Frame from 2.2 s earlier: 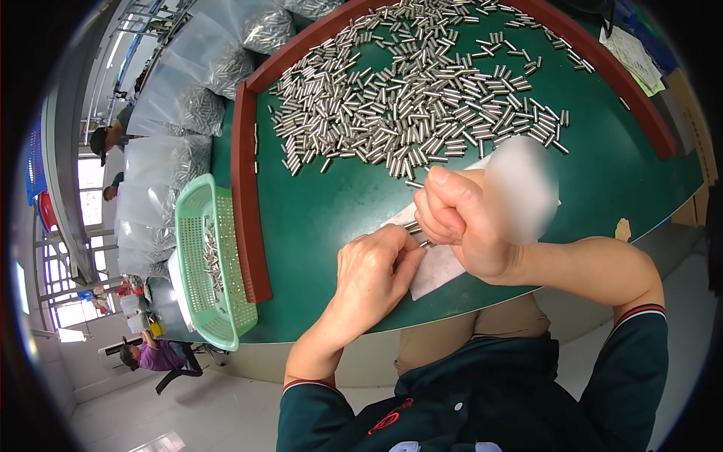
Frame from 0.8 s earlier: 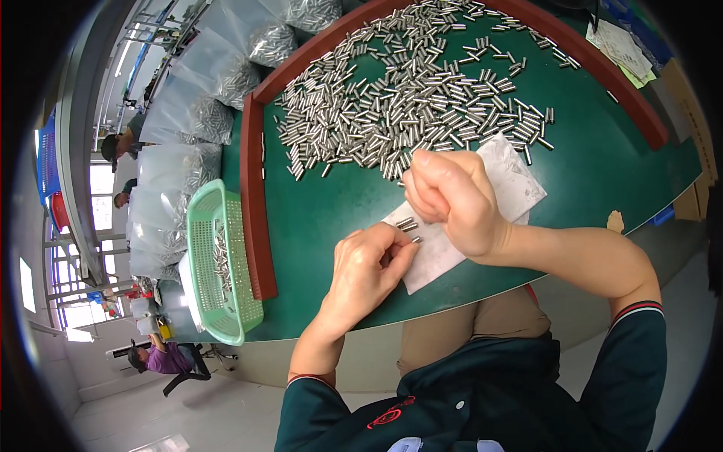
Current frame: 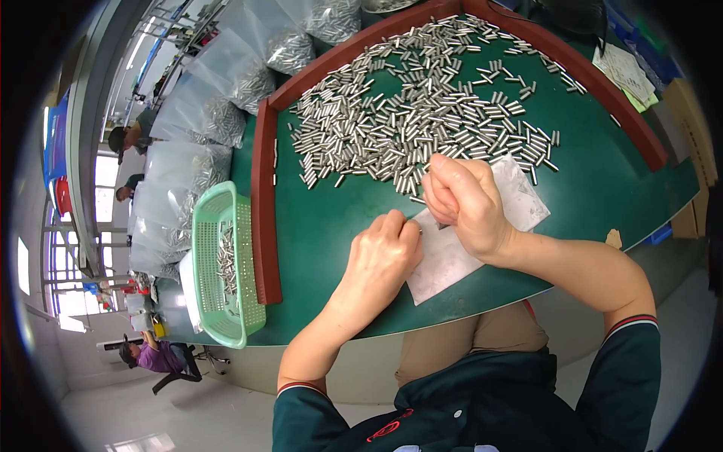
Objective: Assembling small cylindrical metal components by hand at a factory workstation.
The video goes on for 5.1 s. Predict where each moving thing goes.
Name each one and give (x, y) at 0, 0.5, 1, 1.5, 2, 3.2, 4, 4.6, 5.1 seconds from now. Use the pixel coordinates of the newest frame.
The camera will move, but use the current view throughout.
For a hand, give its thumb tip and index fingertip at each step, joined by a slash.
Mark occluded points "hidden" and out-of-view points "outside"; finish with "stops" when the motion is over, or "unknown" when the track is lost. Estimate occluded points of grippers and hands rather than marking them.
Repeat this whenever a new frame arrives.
bunch of small metal cylinders: (411, 223) (393, 213) (391, 203) (385, 200) (381, 202) (408, 205) (386, 198) (391, 206) (420, 230)
left hand: (408, 240)/(407, 234) (393, 218)/(395, 210) (387, 208)/(394, 201) (372, 198)/(395, 192) (365, 198)/(396, 197) (402, 212)/(399, 204) (377, 200)/(384, 198) (391, 210)/(395, 209) (414, 237)/(407, 237)

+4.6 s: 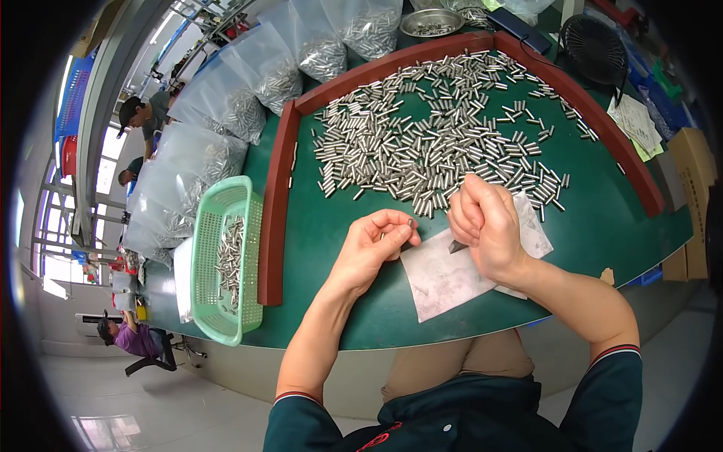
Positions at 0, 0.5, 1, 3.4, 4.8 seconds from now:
bunch of small metal cylinders: (409, 225) (431, 252) (432, 252) (412, 213) (424, 257)
left hand: (409, 228)/(412, 228) (425, 257)/(419, 257) (426, 258)/(419, 256) (402, 220)/(404, 214) (420, 264)/(415, 259)

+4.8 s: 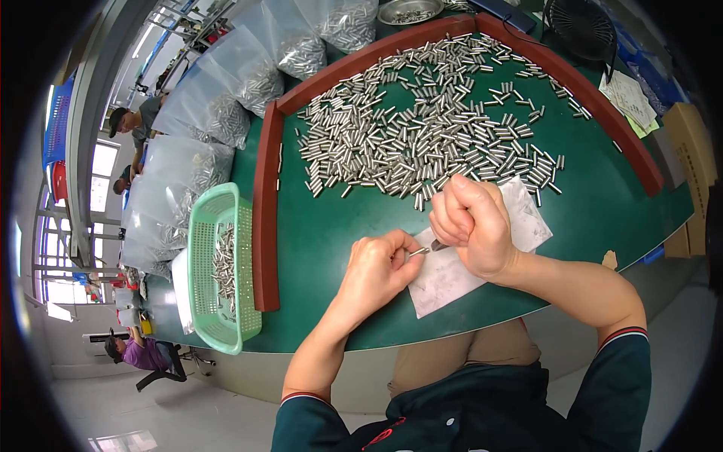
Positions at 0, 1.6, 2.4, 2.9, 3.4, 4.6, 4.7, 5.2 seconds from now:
bunch of small metal cylinders: (418, 252) hidden (419, 249) (422, 252) (424, 251) (403, 229) (393, 222) (377, 234)

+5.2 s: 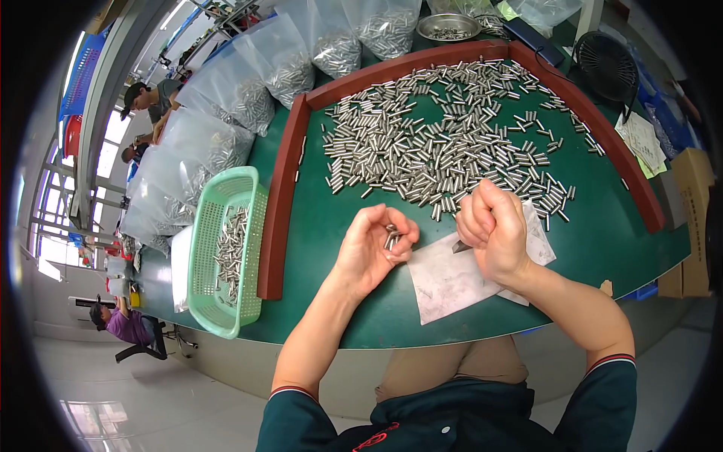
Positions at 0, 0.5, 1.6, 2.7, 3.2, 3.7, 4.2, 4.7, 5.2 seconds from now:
bunch of small metal cylinders: (392, 237) hidden hidden (420, 224) (416, 218) (408, 212) (405, 209) (401, 203) (393, 224)
left hand: (387, 205)/(405, 226) (433, 216)/(423, 213) (425, 217)/(409, 215) (413, 228)/(409, 225) (411, 224)/(413, 214) (407, 219)/(409, 209) (405, 216)/(407, 207) (399, 208)/(406, 208) (388, 208)/(402, 218)

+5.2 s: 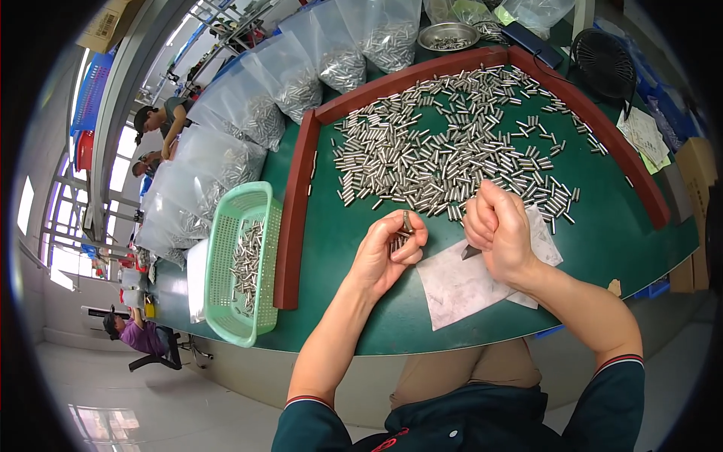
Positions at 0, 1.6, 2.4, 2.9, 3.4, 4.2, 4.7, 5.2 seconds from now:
dark metal blade tool: (471, 251) (459, 258) (456, 259) (452, 262) (453, 261) (459, 263) (454, 257) (454, 258)
bunch of small metal cylinders: (402, 232) (441, 263) (406, 255) (384, 246) (248, 245) hidden hidden hidden
bunch of small metal cylinders: hidden hidden hidden hidden hidden hidden (423, 209) (396, 216)
left hand: (397, 217)/(411, 226) (435, 268)/(429, 267) (431, 248)/(425, 256) (380, 217)/(400, 230) (250, 239)/(240, 229) (433, 220)/(421, 217) (413, 216)/(422, 212) (387, 200)/(398, 213)
right hand: (484, 183)/(495, 225) (480, 200)/(487, 246) (470, 209)/(480, 251) (471, 202)/(483, 247) (473, 201)/(484, 245) (490, 197)/(498, 240) (483, 190)/(493, 237) (479, 192)/(490, 237)

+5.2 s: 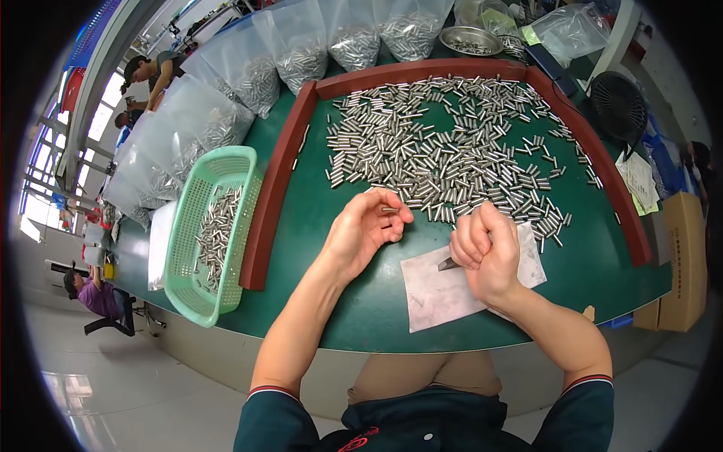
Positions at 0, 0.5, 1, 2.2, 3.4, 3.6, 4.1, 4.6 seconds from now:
bunch of small metal cylinders: (390, 210) (416, 211) (406, 211) hidden (405, 217) (421, 244) (427, 266) (428, 266)
left hand: (383, 192)/(393, 207) (418, 216)/(413, 208) (398, 213)/(398, 209) (385, 193)/(390, 206) (400, 218)/(407, 216) (417, 251)/(411, 249) (420, 272)/(413, 269) (420, 272)/(411, 271)

